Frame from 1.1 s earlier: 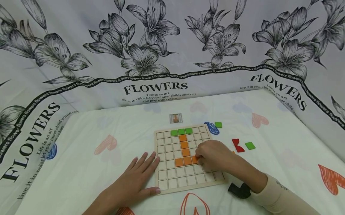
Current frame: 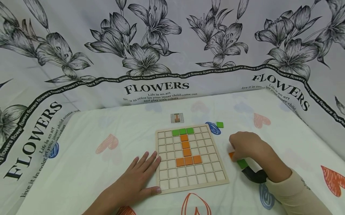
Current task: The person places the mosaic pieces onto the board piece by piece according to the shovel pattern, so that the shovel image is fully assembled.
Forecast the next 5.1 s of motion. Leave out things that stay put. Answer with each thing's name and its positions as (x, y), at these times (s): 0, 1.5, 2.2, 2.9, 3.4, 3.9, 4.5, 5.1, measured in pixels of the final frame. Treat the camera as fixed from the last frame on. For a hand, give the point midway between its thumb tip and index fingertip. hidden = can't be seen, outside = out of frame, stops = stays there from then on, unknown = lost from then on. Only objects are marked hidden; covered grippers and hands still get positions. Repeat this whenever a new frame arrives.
orange square tile: (232, 156) (225, 152) (219, 153) (214, 154) (208, 155) (206, 157) stops
right hand: (232, 157) (224, 156) (215, 158) (210, 159) (202, 160) (201, 162) (203, 163) (232, 152)

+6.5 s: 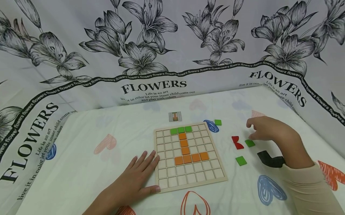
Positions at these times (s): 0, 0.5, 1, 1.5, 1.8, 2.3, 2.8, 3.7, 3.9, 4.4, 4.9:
orange square tile: (204, 156) (204, 156) (204, 156) (204, 156) (204, 156) (204, 156) (203, 156) (199, 159) (197, 161) (190, 167) (189, 168)
green square tile: (250, 143) (250, 144) (248, 145) (235, 152) (226, 156) hidden hidden hidden hidden hidden hidden
red quarter-circle tile: (235, 139) (235, 139) (235, 139) (228, 142) (225, 141) stops
red quarter-circle tile: (239, 146) (239, 146) (239, 146) (229, 153) (225, 161) (226, 166) stops
right hand: (246, 135) (244, 141) (239, 144) (226, 148) (216, 152) (204, 158) (202, 158) (196, 159) (194, 161) (187, 167) (186, 170)

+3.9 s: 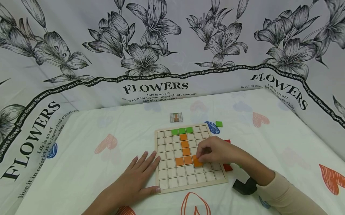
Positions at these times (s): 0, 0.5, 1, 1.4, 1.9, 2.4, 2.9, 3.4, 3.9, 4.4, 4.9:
orange square tile: (198, 162) (191, 168) stops
green square tile: (219, 124) (219, 124) (219, 124) (219, 124) (219, 124) (220, 132) (222, 135) (215, 139) (209, 145) (205, 150) (196, 163)
right hand: (195, 162) (189, 168) (187, 171) (191, 166) (215, 131) (216, 136) (217, 138) (211, 142) (204, 150) (200, 153) (191, 168)

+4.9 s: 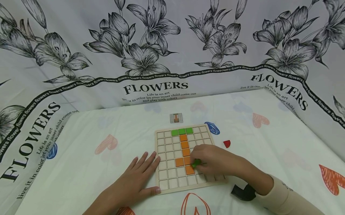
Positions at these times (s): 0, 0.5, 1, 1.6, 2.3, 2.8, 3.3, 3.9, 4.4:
green square tile: (196, 163) (190, 172) (186, 171) (182, 172) stops
right hand: (191, 168) (186, 177) (188, 177) (186, 177) (183, 177) (184, 179) (214, 162) (236, 168) (235, 167)

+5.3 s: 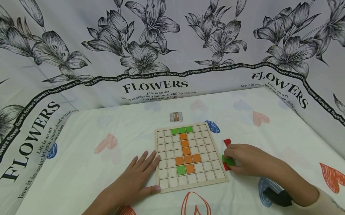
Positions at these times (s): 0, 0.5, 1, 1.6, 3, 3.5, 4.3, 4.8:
green square tile: (230, 162) (225, 164) (222, 168) (219, 170) (201, 172) (197, 167) stops
right hand: (225, 166) (221, 168) (218, 173) (214, 175) (198, 176) (196, 172) (199, 173) (211, 158)

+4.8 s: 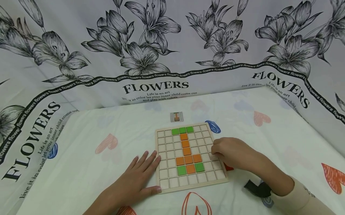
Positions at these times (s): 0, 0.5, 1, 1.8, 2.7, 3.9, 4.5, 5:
green square tile: hidden (226, 158) (226, 158) (226, 159) (223, 176) (200, 185) (191, 180) (190, 180)
right hand: (212, 159) (225, 162) (223, 163) (223, 164) (220, 180) (197, 190) (191, 185) (191, 186)

